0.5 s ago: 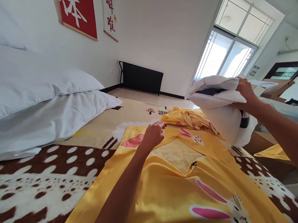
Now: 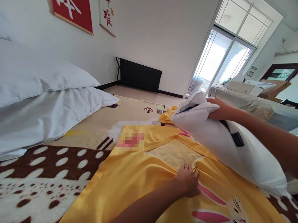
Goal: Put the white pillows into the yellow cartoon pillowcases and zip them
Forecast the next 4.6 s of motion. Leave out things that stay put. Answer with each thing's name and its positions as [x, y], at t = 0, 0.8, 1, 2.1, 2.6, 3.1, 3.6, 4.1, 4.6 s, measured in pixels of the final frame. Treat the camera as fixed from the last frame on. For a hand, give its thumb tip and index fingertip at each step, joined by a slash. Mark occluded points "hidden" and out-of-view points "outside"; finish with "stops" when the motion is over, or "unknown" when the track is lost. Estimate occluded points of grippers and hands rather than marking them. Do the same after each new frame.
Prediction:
white pillow with a dark label: [233, 146] [218, 149] [219, 149] [226, 149] [220, 149] [221, 150] [224, 153] [226, 155] [231, 154]
yellow cartoon rabbit pillowcase: [172, 180] [170, 172] [174, 173] hidden [175, 178] [173, 181] [170, 184] [174, 183] [178, 183]
left hand: [204, 195]/[197, 173] [193, 186]/[191, 180] [190, 178]/[189, 181] unknown
right hand: [204, 114]/[201, 113] [177, 143]/[170, 138] unknown

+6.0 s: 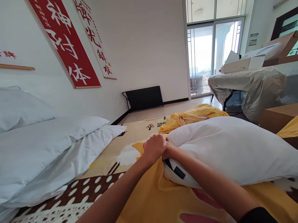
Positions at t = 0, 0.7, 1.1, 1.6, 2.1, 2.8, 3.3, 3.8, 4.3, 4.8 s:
white pillow with a dark label: hidden [220, 158] [225, 158] [234, 161] [228, 168] [235, 165] [236, 158] [234, 155] [236, 148] [239, 153]
yellow cartoon rabbit pillowcase: [161, 195] [147, 176] [146, 180] [142, 171] [138, 170] [141, 163] [159, 185] [161, 190] [176, 180] [175, 178]
left hand: [162, 141]/[161, 142] [156, 156]/[157, 155] [155, 138]/[157, 137] [173, 127]/[175, 120] [169, 140]/[173, 132] [181, 128]/[184, 122] [156, 158]/[158, 155] [160, 148]/[162, 147] [161, 142]/[163, 140] [172, 145]/[173, 140]

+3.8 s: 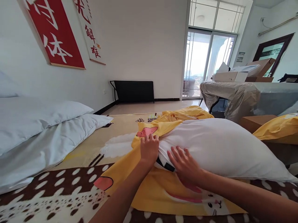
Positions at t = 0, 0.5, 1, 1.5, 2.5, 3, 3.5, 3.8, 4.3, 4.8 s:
white pillow with a dark label: [219, 149] [222, 143] [223, 147] [220, 146] [220, 142] [216, 148] [218, 153] [214, 153] [214, 152] [202, 150]
yellow cartoon rabbit pillowcase: [151, 180] [167, 170] [166, 168] [167, 170] [160, 158] [165, 168] [165, 167] [158, 158] [158, 148] [158, 149]
left hand: [153, 140]/[155, 140] [157, 134]/[157, 133] [167, 138]/[167, 133] [168, 148]/[167, 147] [187, 161]/[184, 161] [175, 149]/[166, 154] [174, 142]/[172, 146] [148, 172]/[145, 188] [144, 133]/[142, 132] [137, 137]/[135, 136]
right hand: [175, 166]/[168, 152] [178, 140]/[168, 133] [177, 161]/[170, 150] [191, 151]/[181, 143] [181, 140]/[172, 135] [175, 152]/[174, 152] [177, 167]/[174, 164] [178, 154]/[176, 158] [168, 166]/[167, 161] [174, 148]/[173, 145]

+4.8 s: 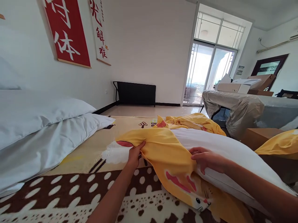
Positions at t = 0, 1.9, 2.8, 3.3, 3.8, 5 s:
white pillow with a dark label: [223, 162] [204, 153] stops
yellow cartoon rabbit pillowcase: [170, 158] [167, 154] [168, 155] [168, 155] [172, 152] [169, 154]
left hand: [146, 142]/[143, 142] [133, 147]/[130, 145] [130, 150]/[127, 152] [122, 144]/[125, 138] [134, 148]/[131, 147] [138, 143]/[135, 148]
right hand: [191, 158]/[188, 154] [138, 151]/[137, 151] [136, 149]/[136, 151] [141, 153]/[140, 155] [141, 144]/[141, 149] [142, 150]/[139, 148]

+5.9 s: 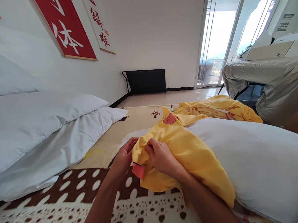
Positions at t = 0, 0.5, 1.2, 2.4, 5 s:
white pillow with a dark label: [247, 161] [247, 161] [247, 161] [247, 161] [253, 186]
yellow cartoon rabbit pillowcase: [188, 155] [187, 155] [188, 155] [188, 155] [174, 172]
left hand: [142, 148]/[142, 143] [139, 145]/[140, 145] [144, 150]/[146, 146] [142, 146]/[141, 147] [114, 146]/[120, 137]
right hand: [147, 148]/[149, 152] [145, 151]/[146, 155] [150, 142]/[153, 147] [149, 146]/[150, 149] [188, 147]/[189, 145]

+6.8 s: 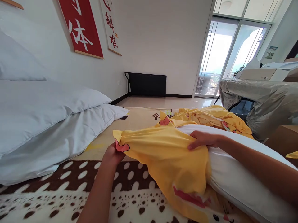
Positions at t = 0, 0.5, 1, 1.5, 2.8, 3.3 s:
white pillow with a dark label: [240, 170] [238, 164] [244, 164] hidden [248, 169] [239, 168]
yellow cartoon rabbit pillowcase: [177, 161] [179, 157] [180, 149] [175, 153] [178, 154] [170, 153]
left hand: [123, 139]/[128, 132] [148, 166]/[151, 167] [178, 168]/[176, 168] [189, 174]/[185, 184] [175, 165]/[171, 161] [174, 170]/[171, 166]
right hand: [189, 149]/[190, 147] [192, 140]/[189, 141] [195, 147]/[186, 146] unknown

